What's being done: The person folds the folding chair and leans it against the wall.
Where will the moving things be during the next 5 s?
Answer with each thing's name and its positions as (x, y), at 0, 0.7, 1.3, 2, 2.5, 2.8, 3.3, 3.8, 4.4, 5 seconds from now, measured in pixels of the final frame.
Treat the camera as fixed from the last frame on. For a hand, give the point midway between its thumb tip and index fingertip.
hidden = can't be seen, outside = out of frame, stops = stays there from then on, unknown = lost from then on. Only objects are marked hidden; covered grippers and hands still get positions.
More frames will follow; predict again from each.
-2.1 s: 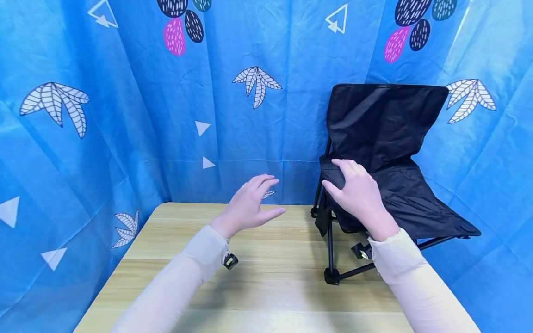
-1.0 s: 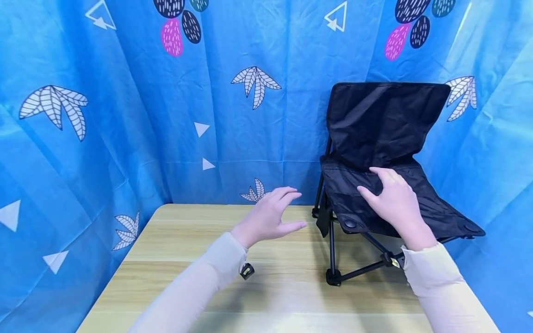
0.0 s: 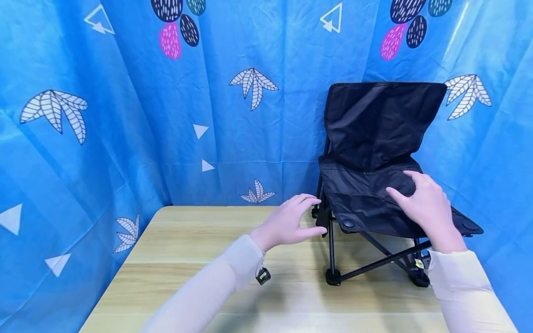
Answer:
black folding chair: (381, 180) (381, 180) (381, 180) (381, 180) (378, 181) (374, 181) (363, 181) (354, 182) (341, 182) (327, 180)
left hand: (320, 216) (328, 218) (339, 222) (342, 224) (345, 225) (343, 228) (332, 231) (322, 231) (306, 231) (288, 229)
right hand: (395, 179) (421, 181) (436, 190) (440, 199) (437, 203) (432, 204) (418, 205) (408, 206) (392, 205) (373, 205)

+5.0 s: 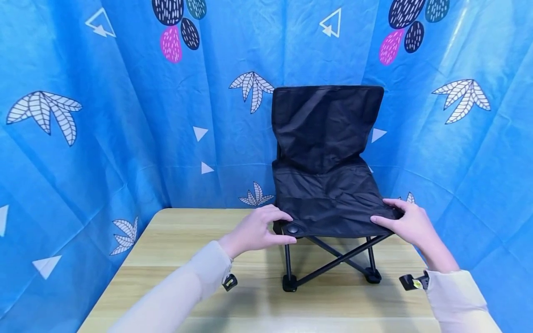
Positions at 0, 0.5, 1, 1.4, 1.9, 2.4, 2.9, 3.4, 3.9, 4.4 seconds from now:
black folding chair: (329, 183) (318, 182) (307, 181) (297, 181) (287, 180) (276, 180) stops
left hand: (290, 233) (278, 232) (266, 230) (254, 230) (240, 230) (227, 229) (228, 230) (231, 233) (228, 234) (225, 234)
right hand: (375, 208) (362, 207) (351, 206) (340, 205) (329, 204) (318, 205) (320, 207) (328, 217) (334, 224) (335, 226)

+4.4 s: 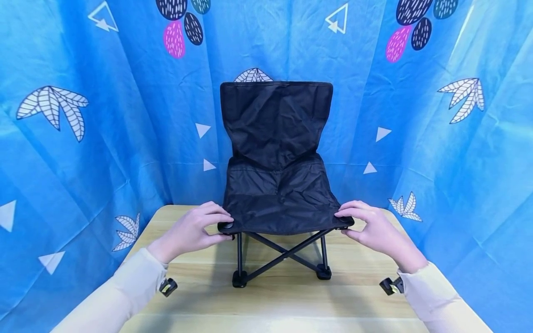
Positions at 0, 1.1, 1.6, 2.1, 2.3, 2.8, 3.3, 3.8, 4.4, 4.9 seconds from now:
left hand: (227, 231) (223, 230) (227, 231) (232, 228) (234, 227) (235, 225) (237, 222) (238, 218) (244, 213) (248, 210)
right hand: (336, 225) (335, 227) (340, 229) (341, 228) (341, 227) (340, 224) (337, 220) (335, 217) (333, 212) (329, 207)

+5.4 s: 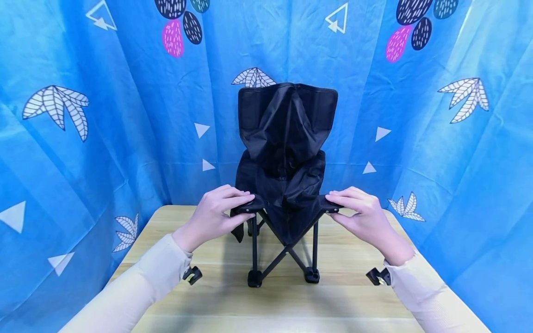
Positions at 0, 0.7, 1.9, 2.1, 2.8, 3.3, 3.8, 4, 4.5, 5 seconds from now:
left hand: (250, 207) (253, 204) (258, 200) (258, 200) (266, 199) (269, 199) stops
right hand: (325, 206) (319, 202) (308, 199) (306, 199) (298, 198) (294, 199) stops

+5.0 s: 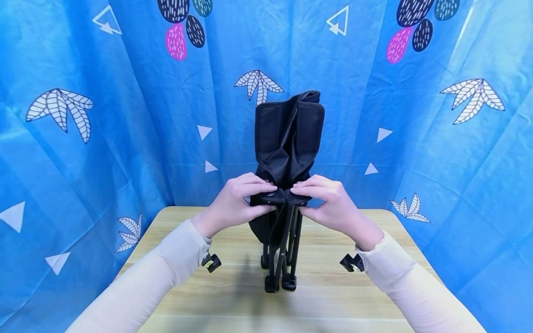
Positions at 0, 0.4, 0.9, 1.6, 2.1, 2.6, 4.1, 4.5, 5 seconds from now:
left hand: (272, 200) (270, 202) (262, 199) (243, 201) (239, 209) (238, 219) (244, 247) (246, 250) (251, 255)
right hand: (291, 199) (293, 201) (299, 199) (308, 197) (311, 202) (311, 211) (310, 228) (307, 233) (302, 243)

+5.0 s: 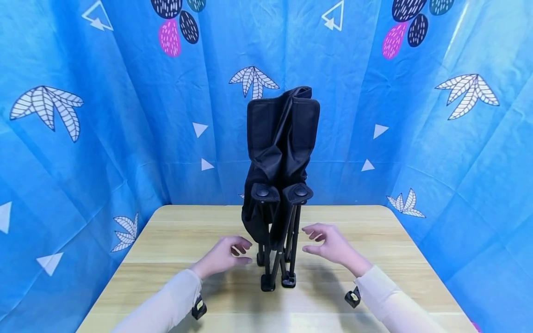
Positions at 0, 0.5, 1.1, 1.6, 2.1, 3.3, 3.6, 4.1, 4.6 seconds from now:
black folding chair: (280, 182) (280, 182) (280, 182) (280, 182) (279, 183) (282, 177) (282, 176) (281, 173) (281, 170)
left hand: (248, 255) (253, 262) (261, 269) (267, 275) (270, 274) (274, 262) (274, 261) (274, 259) (273, 252)
right hand: (300, 241) (295, 250) (294, 256) (289, 262) (288, 262) (289, 253) (289, 251) (288, 247) (288, 241)

